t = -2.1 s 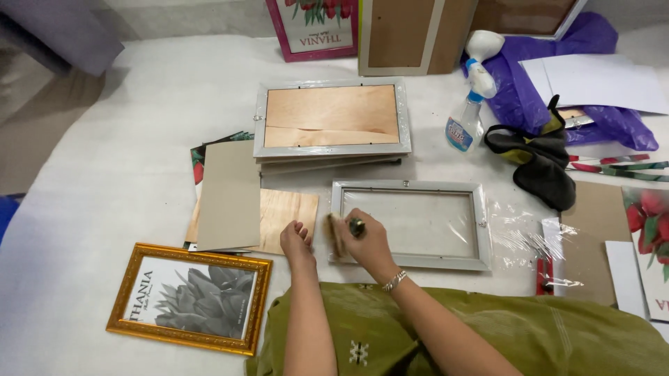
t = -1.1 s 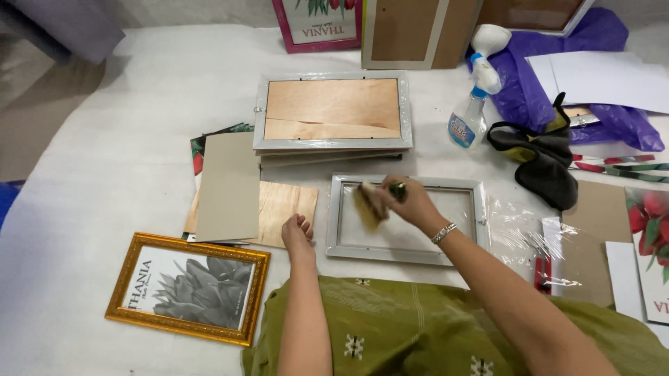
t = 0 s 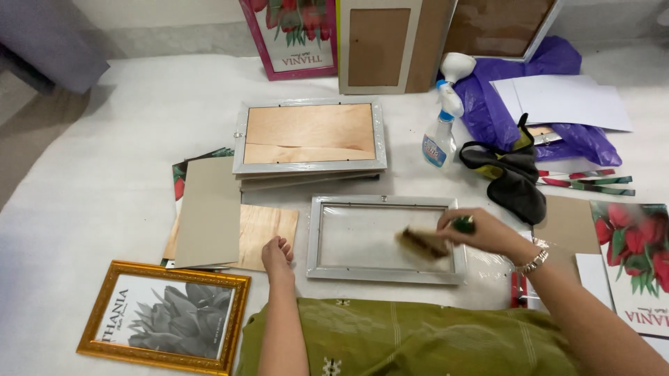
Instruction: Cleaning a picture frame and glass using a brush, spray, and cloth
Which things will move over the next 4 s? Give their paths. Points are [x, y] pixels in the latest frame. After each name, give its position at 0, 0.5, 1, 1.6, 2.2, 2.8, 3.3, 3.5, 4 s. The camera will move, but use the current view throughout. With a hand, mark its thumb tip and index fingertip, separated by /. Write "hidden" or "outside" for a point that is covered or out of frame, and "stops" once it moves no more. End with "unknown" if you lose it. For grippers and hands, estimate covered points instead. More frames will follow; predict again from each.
wide wooden paintbrush: [434, 239] [492, 167] [481, 166] stops
clear spray bottle with blue nozzle: [442, 131] [442, 131] [442, 131] [456, 141] [446, 237] [451, 233] [436, 145] [425, 134] [423, 126]
left hand: [275, 239]/[277, 239] [273, 239]/[279, 241] [276, 234]/[280, 234] [286, 232]/[288, 232] [288, 237]/[288, 237] [288, 237]/[289, 236] stops
right hand: [442, 238]/[440, 232] [501, 201]/[487, 194] [478, 210]/[479, 188] [451, 114]/[485, 108] [433, 249]/[448, 237] [445, 245]/[453, 231] [438, 138]/[455, 124] [421, 122]/[438, 109] [420, 118]/[436, 108]

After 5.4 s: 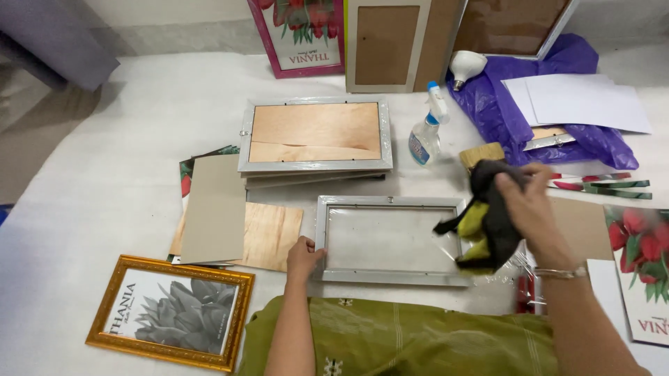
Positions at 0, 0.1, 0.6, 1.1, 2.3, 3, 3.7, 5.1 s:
black and yellow cloth: [488, 217] [459, 246] [377, 247] [449, 257] [395, 244] [401, 231] [397, 228] [447, 232]
right hand: [503, 180]/[523, 171] [445, 197]/[464, 188] [330, 240]/[329, 226] [410, 234]/[410, 225] [346, 229]/[337, 218] [352, 223]/[338, 220] [343, 220]/[331, 215] [399, 221]/[386, 222]

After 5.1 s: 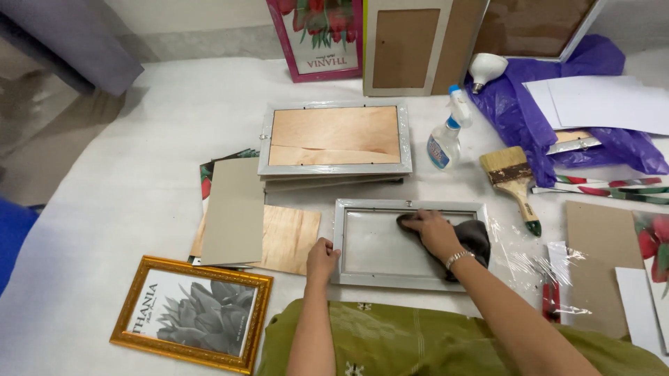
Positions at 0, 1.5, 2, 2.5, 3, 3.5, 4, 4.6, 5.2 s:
black and yellow cloth: [466, 238] [464, 284] [459, 289] [451, 284] [450, 275] [448, 267] [449, 285] [449, 298] [463, 300]
right hand: [417, 226]/[403, 226] [457, 249]/[446, 245] [462, 262]/[462, 260] [457, 257]/[470, 248] [457, 239]/[475, 226] [454, 230]/[475, 216] [461, 254]/[476, 240] [463, 274]/[479, 266] [479, 279]/[479, 263]

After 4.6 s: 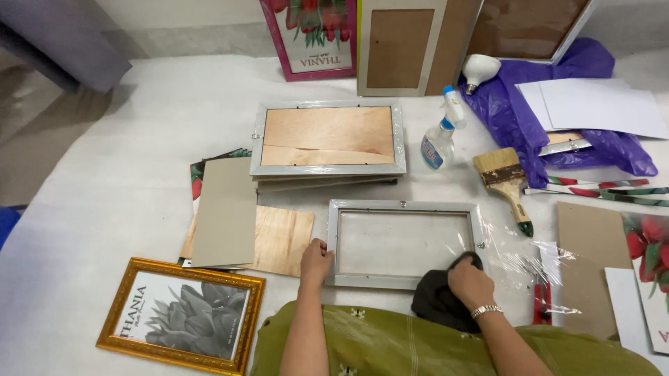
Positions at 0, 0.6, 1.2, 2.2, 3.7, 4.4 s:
black and yellow cloth: [441, 296] [455, 298] [424, 269] [456, 272] [445, 262] [426, 257]
right hand: [455, 272]/[471, 264] [470, 277]/[470, 261] [374, 264]/[369, 271] [432, 261]/[424, 264] [387, 259]/[385, 267] [366, 257]/[361, 260]

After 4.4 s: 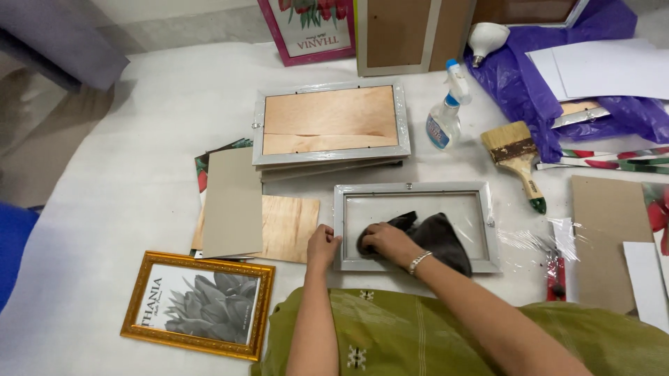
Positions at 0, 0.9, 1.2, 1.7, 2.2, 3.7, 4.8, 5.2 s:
black and yellow cloth: [433, 241] [420, 240] [434, 250] [429, 253] [418, 256] [414, 253] [430, 253] [436, 248]
right hand: [372, 243]/[367, 246] [364, 232]/[357, 233] [389, 223]/[384, 220] [384, 225]/[380, 219] [418, 222]/[421, 209] [411, 218]/[404, 205] [440, 213]/[437, 199] [456, 207]/[476, 195]

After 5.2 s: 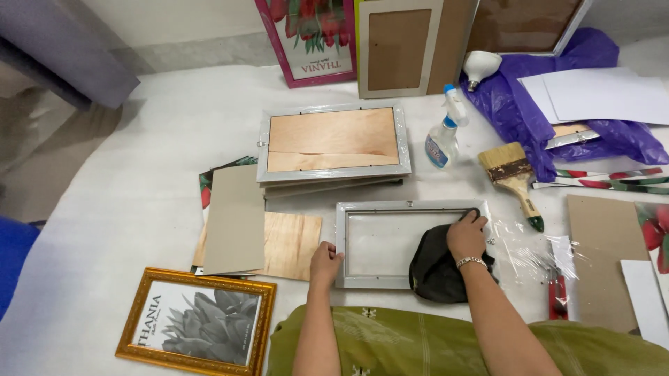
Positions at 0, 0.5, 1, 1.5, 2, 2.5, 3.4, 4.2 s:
black and yellow cloth: [439, 265] [388, 263] [440, 273] [400, 262] [444, 280] [411, 270] [413, 266] [406, 270]
right hand: [458, 224]/[476, 212] [346, 240]/[350, 220] [466, 241]/[478, 227] [355, 247]/[351, 229] [446, 247]/[451, 232] [376, 263]/[367, 250] [365, 254]/[353, 247] [355, 264]/[351, 257]

